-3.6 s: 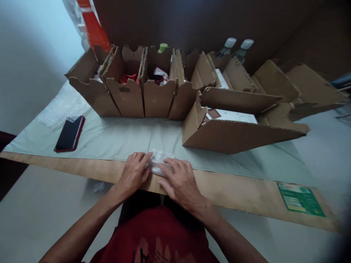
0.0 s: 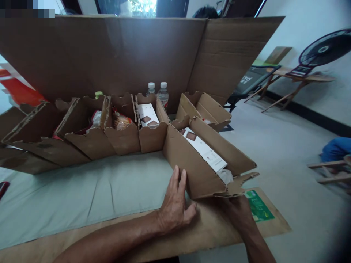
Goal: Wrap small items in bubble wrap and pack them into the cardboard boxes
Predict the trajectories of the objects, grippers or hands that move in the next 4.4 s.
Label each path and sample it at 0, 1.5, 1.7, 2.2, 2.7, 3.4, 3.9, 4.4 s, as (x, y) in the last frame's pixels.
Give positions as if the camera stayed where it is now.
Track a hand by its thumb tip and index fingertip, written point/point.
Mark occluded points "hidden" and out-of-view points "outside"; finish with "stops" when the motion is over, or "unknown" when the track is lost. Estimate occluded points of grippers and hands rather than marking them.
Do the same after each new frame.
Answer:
cardboard box with white carton: (204, 161) (184, 126) (184, 126) (186, 123) (180, 118) stops
cardboard box with white carton: (151, 124) (151, 124) (151, 124) (151, 124) (154, 122) (182, 180) (134, 159) (130, 157)
left hand: (190, 205)/(184, 170) (174, 160)/(169, 145) (173, 153)/(169, 141) (169, 154)/(168, 147) (145, 210)/(154, 205) (144, 196)/(140, 172) (114, 181)/(110, 171) (117, 183)/(111, 167)
right hand: (215, 187)/(215, 180) (210, 141)/(218, 135) (209, 137)/(214, 128) (218, 136)/(220, 135) (158, 135)/(153, 130) (209, 218)/(212, 195) (167, 174)/(173, 149) (131, 173)/(148, 156)

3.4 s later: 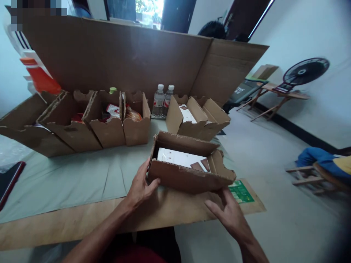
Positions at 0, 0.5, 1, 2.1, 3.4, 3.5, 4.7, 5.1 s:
cardboard box with white carton: (188, 166) (150, 147) (148, 146) (190, 148) (191, 143) stops
bubble wrap strip: hidden hidden hidden hidden outside outside (15, 175) (62, 220)
left hand: (155, 177)/(151, 159) (129, 165)/(124, 157) (131, 168)/(125, 155) (164, 168)/(159, 149) outside outside/(1, 161) (30, 192)/(36, 192) (86, 226)/(93, 224)
right hand: (208, 195)/(210, 179) (179, 158)/(183, 140) (151, 154)/(162, 145) (202, 163)/(207, 158) (105, 192)/(102, 190) (105, 191)/(102, 190) (80, 191)/(84, 186) (60, 209)/(74, 181)

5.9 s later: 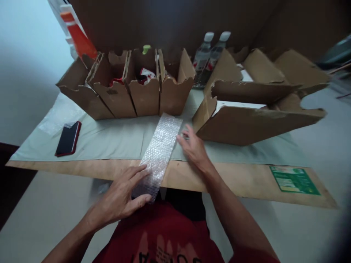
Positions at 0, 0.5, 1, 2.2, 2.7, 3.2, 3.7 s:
bubble wrap strip: (160, 154) (156, 159) (162, 152) (166, 155) (165, 158) (162, 174) (174, 172)
left hand: (146, 193)/(148, 173) (125, 194)/(132, 171) (145, 168)/(145, 152) (152, 167)/(158, 158) (154, 170)/(154, 163) (159, 170)/(158, 164) (168, 180)/(165, 158)
right hand: (177, 137)/(179, 128) (155, 189)/(145, 184) (169, 177)/(171, 164) (170, 171)/(167, 163) (170, 168)/(168, 163) (171, 170)/(169, 166) (179, 172)/(173, 168)

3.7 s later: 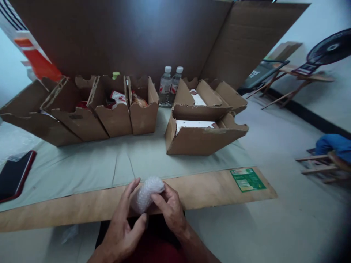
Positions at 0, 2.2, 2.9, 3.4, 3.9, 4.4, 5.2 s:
cardboard box with white carton: (202, 132) (186, 142) (193, 154) (186, 137) (170, 112) (172, 94) (172, 94)
bubble wrap strip: (146, 194) (217, 146) (217, 165) (193, 151) hidden hidden hidden
cardboard box with orange snack bag: (144, 106) (144, 106) (144, 106) (144, 106) (144, 106) (144, 106) (154, 125)
right hand: (150, 195)/(146, 190) (204, 163)/(209, 148) (203, 194)/(212, 175) (195, 162)/(197, 156) (189, 144)/(187, 139) (186, 148)/(183, 146) (161, 143)/(158, 143)

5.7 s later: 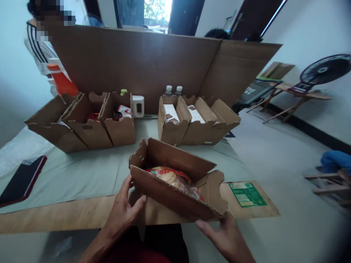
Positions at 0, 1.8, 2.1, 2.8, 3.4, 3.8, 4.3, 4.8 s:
cardboard box with orange snack bag: (177, 183) (183, 141) stops
bubble wrap sheet: hidden (23, 141) (11, 143) (84, 202) (136, 197) (140, 194) (138, 199) (122, 197)
left hand: (143, 194)/(134, 172) (47, 149)/(48, 147) (18, 156)/(24, 156) (96, 225)/(100, 226) (114, 195)/(118, 189) (117, 185)/(121, 175) (113, 196)/(114, 186) (107, 210)/(103, 195)

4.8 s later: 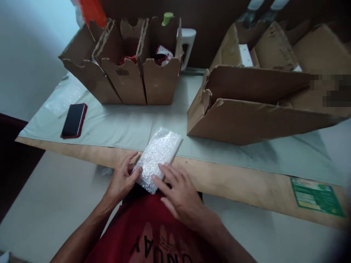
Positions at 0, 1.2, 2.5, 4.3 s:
bubble wrap sheet: (158, 159) (158, 150) (166, 174) (231, 89)
left hand: (144, 166)/(139, 152) (147, 164)/(148, 149) (164, 177)/(160, 165) (195, 122)/(197, 84)
right hand: (166, 186)/(153, 172) (165, 169)/(160, 163) (180, 186)/(176, 163) unknown

